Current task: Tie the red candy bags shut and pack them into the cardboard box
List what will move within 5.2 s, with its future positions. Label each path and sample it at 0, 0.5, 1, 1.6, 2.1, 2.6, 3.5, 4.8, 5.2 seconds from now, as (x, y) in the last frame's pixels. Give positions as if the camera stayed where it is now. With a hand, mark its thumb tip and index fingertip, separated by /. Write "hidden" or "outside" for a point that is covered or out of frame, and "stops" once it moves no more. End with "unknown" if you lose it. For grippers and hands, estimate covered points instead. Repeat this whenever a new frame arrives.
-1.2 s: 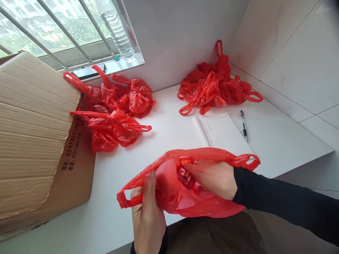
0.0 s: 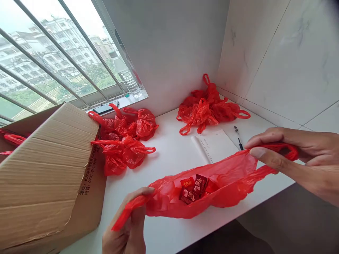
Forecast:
red plastic candy bag: hidden (191, 192) (194, 201) (186, 203) (192, 202) (197, 201) (184, 200) (158, 147) (153, 140)

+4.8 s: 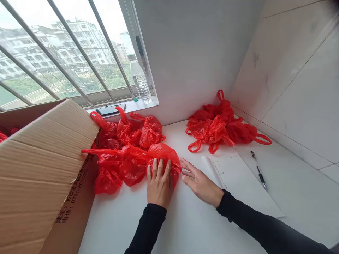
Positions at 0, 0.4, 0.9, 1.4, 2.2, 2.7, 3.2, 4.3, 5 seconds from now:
red plastic candy bag: (163, 161) (159, 152) (163, 159) stops
red plastic candy bag: (211, 131) (211, 131) (211, 131) (214, 127) (217, 197) (200, 219) (200, 228) (206, 229) (199, 233)
left hand: (168, 173)/(170, 161) (168, 167)/(170, 155) (173, 186)/(176, 173) (177, 195)/(180, 183) (196, 209)/(200, 201) (197, 248)/(190, 220) outside (198, 248)/(199, 234) (164, 232)/(164, 227)
right hand: (182, 176)/(180, 158) (215, 139)/(216, 130) (224, 130)/(225, 126) (215, 121)/(216, 122) (230, 173)/(226, 179) (223, 224)/(217, 213) (222, 248)/(222, 246) (223, 227)/(220, 218) (240, 203)/(242, 206)

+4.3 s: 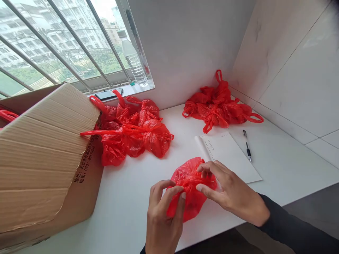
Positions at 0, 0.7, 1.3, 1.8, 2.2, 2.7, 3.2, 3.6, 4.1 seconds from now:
red plastic candy bag: (190, 187) (183, 189) (183, 197) (178, 195) (177, 195) (183, 198) (183, 199) (187, 199) (188, 200)
left hand: (180, 197)/(181, 188) (154, 186)/(155, 184) (166, 205)/(168, 202) (154, 201)/(147, 204) (144, 210)/(134, 206) (167, 205)/(153, 202) (156, 193)/(163, 200) (159, 194)/(165, 192) (162, 221)/(158, 210)
right hand: (201, 183)/(200, 177) (216, 166)/(219, 169) (205, 185)/(196, 187) (201, 180)/(208, 184) (206, 163)/(213, 168) (202, 189)/(201, 200) (201, 201)/(187, 204) (217, 202)/(211, 208) (228, 179)/(222, 164)

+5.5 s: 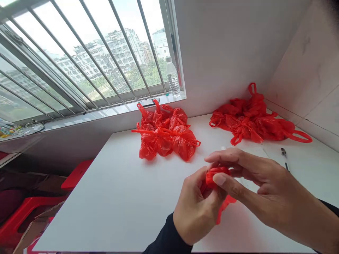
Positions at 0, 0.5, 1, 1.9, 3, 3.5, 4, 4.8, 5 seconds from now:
red plastic candy bag: (218, 190) (215, 196) (217, 202) (208, 198) (158, 161) (144, 140) (147, 140) stops
red plastic candy bag: (226, 119) (226, 119) (226, 119) (226, 119) (226, 119) (226, 119) (225, 113) (213, 163) (218, 179)
left hand: (235, 184)/(234, 186) (217, 182)/(218, 188) (206, 190)/(215, 182) (195, 189)/(201, 176) (148, 148)/(144, 136) (150, 134)/(144, 127) (162, 134)/(159, 128) (201, 161)/(202, 152) (199, 172)/(201, 174)
right hand: (217, 178)/(206, 161) (222, 183)/(216, 182) (208, 179)/(201, 181) (199, 174)/(198, 178) unknown

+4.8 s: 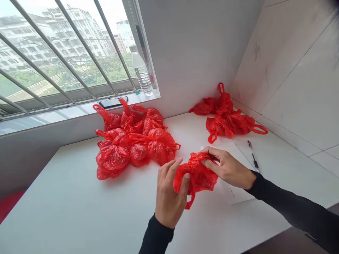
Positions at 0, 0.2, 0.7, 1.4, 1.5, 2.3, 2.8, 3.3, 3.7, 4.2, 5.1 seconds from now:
red plastic candy bag: (197, 174) (203, 191) (201, 194) (208, 192) (208, 190) (196, 200) (190, 197) (197, 200) (197, 200) (192, 199) (193, 202)
left hand: (184, 175)/(184, 164) (182, 188)/(185, 189) (172, 197)/(173, 192) (175, 201)/(177, 186) (176, 205)/(181, 190) (189, 211)/(184, 199) (185, 203)/(179, 201) (188, 197)/(186, 198) (189, 192)/(188, 190) (182, 192)/(179, 182) (176, 195)/(179, 191)
right hand: (203, 160)/(200, 163) (215, 176)/(209, 177) (220, 177)/(220, 177) (237, 187)/(241, 170) (225, 205)/(218, 195) (212, 199)/(202, 177) (221, 204)/(203, 190) (205, 189)/(202, 196) (215, 194)/(209, 194) stops

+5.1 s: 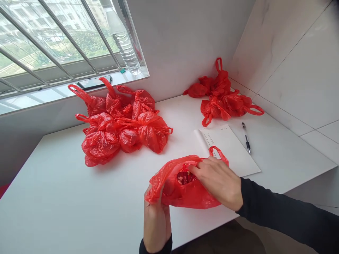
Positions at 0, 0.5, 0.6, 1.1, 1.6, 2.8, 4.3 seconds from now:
right hand: (206, 174)/(197, 176) (195, 178)/(189, 178) (191, 178)/(189, 178) (193, 177)/(192, 181) (194, 180)/(191, 183) (189, 182)/(186, 179) (204, 182)/(192, 182)

